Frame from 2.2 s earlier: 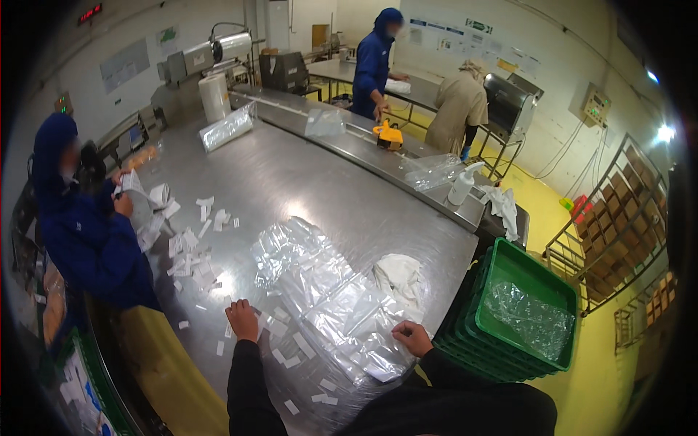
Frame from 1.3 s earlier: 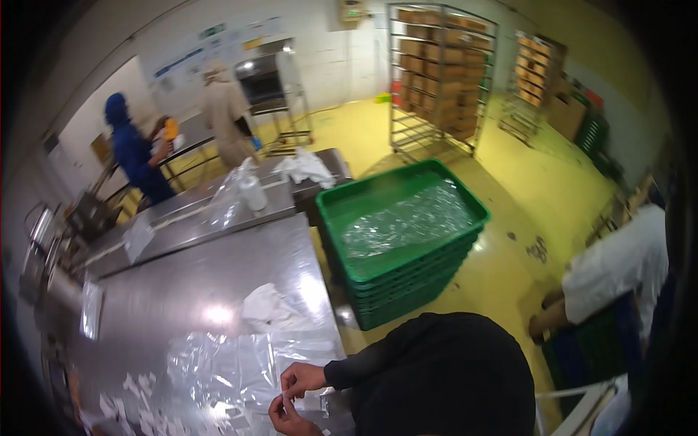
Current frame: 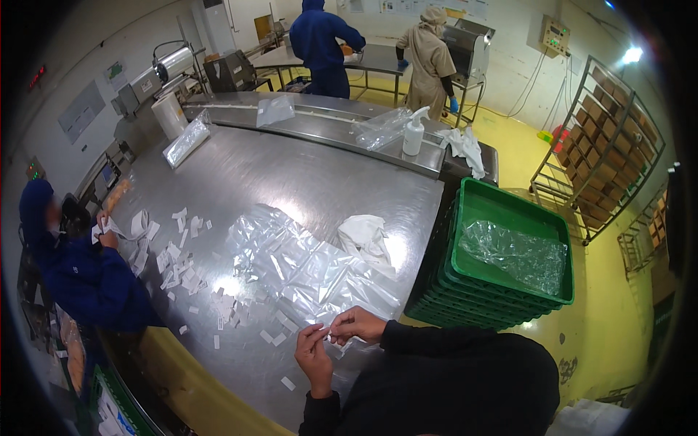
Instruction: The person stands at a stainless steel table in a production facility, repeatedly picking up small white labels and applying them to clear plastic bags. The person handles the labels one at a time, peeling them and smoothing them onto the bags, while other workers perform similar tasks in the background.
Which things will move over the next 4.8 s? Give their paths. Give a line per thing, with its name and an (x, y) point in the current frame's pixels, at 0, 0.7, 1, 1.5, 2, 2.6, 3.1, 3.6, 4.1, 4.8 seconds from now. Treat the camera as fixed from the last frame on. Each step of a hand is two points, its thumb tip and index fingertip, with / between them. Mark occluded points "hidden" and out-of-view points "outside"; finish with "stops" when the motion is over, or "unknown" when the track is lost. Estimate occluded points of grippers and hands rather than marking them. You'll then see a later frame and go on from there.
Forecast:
small white label: (327, 332) (323, 335) (322, 336) (326, 337) (317, 354) (334, 300) (333, 284) (333, 285) hidden hidden
left hand: (320, 335)/(327, 330) (315, 342)/(318, 331) (314, 344)/(318, 332) (320, 343)/(319, 338) (280, 364)/(276, 361) (334, 340)/(323, 333) (350, 318)/(321, 295) (351, 318)/(328, 290) (357, 317)/(355, 303) (213, 315)/(207, 312)
right hand: (334, 330)/(332, 335) (329, 331)/(328, 335) (328, 335)/(328, 340) (329, 338)/(330, 338) (326, 356)/(333, 352) (334, 300)/(336, 301) (334, 283)/(339, 279) (337, 280)/(342, 273) (383, 270)/(382, 263) (395, 273)/(395, 266)

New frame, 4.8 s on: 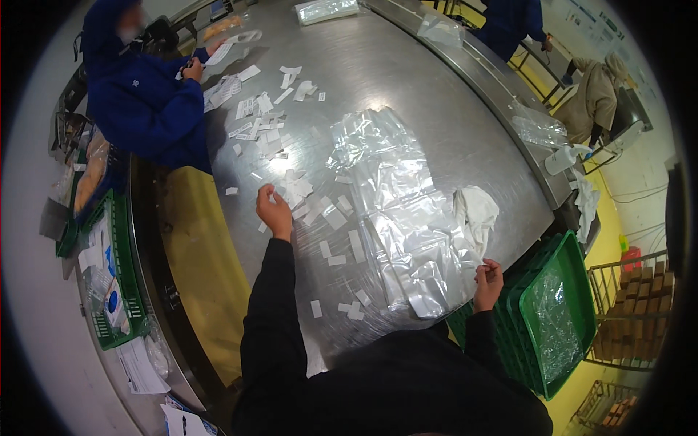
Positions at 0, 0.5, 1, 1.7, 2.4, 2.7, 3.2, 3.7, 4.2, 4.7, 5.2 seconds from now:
small white label: hidden (277, 198) (310, 225) (393, 286) (400, 287) (392, 292) (424, 234) (416, 238) hidden hidden hidden
left hand: (276, 191)/(272, 185) (279, 205)/(277, 197) (316, 228)/(310, 224) (389, 281)/(387, 274) (352, 279)/(349, 277) (392, 295)/(388, 295) (419, 279)/(412, 252) (417, 282)/(415, 252) (417, 259)/(415, 256) (323, 210)/(319, 205) (343, 274)/(338, 266)
right hand: (480, 268)/(484, 261) (465, 255)/(469, 247) (441, 267)/(442, 260) (401, 292)/(402, 283) (402, 287)/(403, 282) (396, 295)/(396, 286) (426, 234)/(428, 233) (418, 240)/(427, 234) (490, 234)/(496, 230) (478, 254)/(481, 250) (385, 274)/(386, 267)

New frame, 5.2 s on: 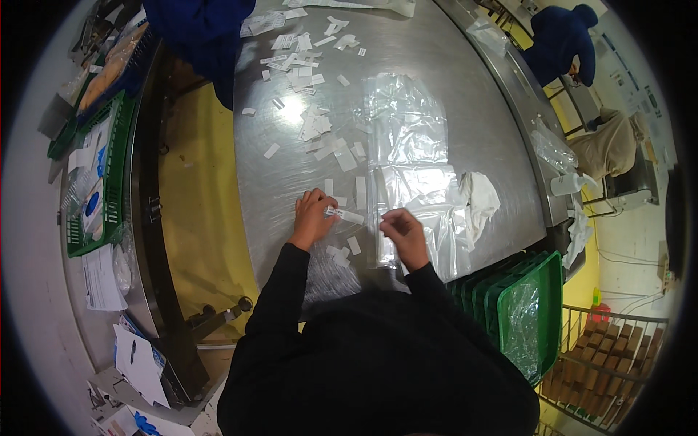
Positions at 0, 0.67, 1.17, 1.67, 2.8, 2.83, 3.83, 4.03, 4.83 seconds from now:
small white printed label: (342, 215) (360, 232) (354, 231) (350, 234) (422, 213) (425, 204) hidden hidden hidden
left hand: (336, 220)/(334, 210) (352, 232)/(347, 227) (347, 232)/(348, 230) (341, 236)/(342, 233) (395, 243)/(396, 225) (402, 243)/(402, 224) (413, 245)/(421, 216) (411, 236)/(421, 216) (313, 132)/(308, 121)
right hand: (383, 226)/(385, 220) (364, 238)/(364, 234) (356, 236)/(351, 236) (348, 237)/(345, 236) (420, 216)/(420, 214) (431, 212)/(431, 211) (446, 211)/(454, 210) (430, 248)/(432, 237) (460, 227)/(461, 225)

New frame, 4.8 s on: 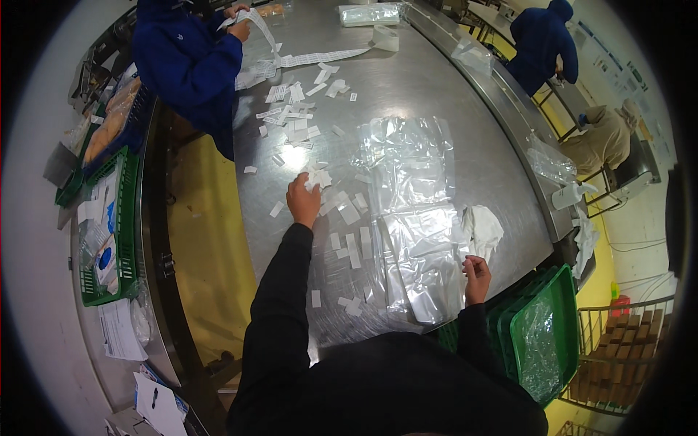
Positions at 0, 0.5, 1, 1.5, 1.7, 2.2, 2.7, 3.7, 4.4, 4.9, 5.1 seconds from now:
small white label: hidden (298, 193) (394, 272) (387, 274) (380, 280) (388, 288) (370, 295) (371, 288) stops
left hand: (314, 186)/(308, 176) (298, 186)/(297, 182) (390, 275)/(386, 269) (364, 269)/(361, 265) (373, 279)/(372, 273) (384, 288)/(385, 282) (367, 288)/(367, 287) (369, 290)/(372, 284) stops
right hand: (466, 262)/(467, 259) (460, 259)/(461, 256) (400, 273)/(398, 269) (395, 279)/(392, 275) (389, 281)/(385, 279) (392, 289)/(391, 289) (372, 293)/(375, 290) (373, 288)/(372, 289) stops

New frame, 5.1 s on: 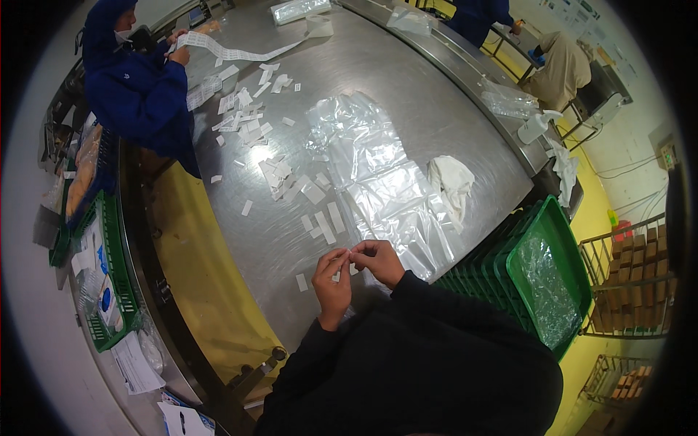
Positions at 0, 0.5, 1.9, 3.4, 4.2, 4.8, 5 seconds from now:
small white label: (350, 256) (353, 257) (340, 246) (403, 212) hidden hidden hidden
left hand: (347, 260)/(348, 251) (349, 261)/(350, 252) (332, 257)/(334, 250) (407, 253)/(397, 214) (409, 257)/(415, 238) (296, 147)/(295, 147) (286, 178)/(276, 169)
right hand: (352, 256)/(351, 257) (354, 257)/(354, 258) (358, 255)/(355, 255) (406, 211)/(411, 211) (438, 209)/(442, 202) (487, 212)/(490, 208) (485, 219)/(488, 215)

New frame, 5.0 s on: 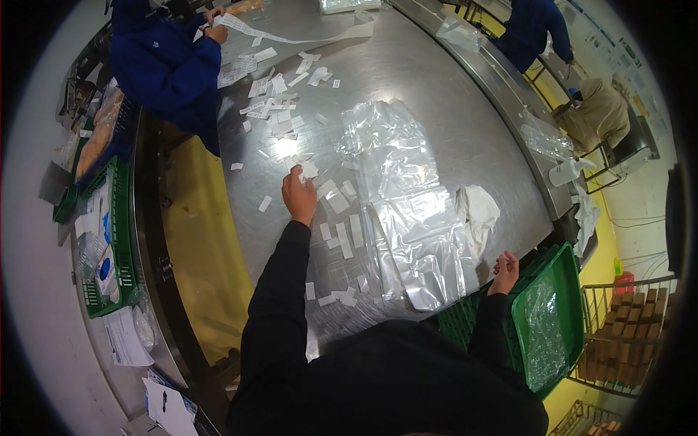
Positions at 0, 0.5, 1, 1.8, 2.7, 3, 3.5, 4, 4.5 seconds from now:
small white label: hidden (308, 169) (359, 236) (390, 273) (452, 228) (420, 221) hidden hidden hidden
left hand: (310, 179)/(302, 168) (312, 174)/(310, 169) (369, 229)/(370, 227) (384, 275)/(380, 263) (360, 262)/(358, 251) (422, 266)/(418, 233) (421, 269)/(422, 238) (421, 230)/(420, 228) (313, 177)/(306, 169)
right hand: (501, 256)/(505, 253) (497, 251)/(501, 247) (411, 251)/(419, 229) (396, 272)/(393, 266) (451, 237)/(453, 229) (424, 234)/(420, 219) (433, 225)/(442, 213) (493, 239)/(497, 234) (490, 258)/(494, 253)

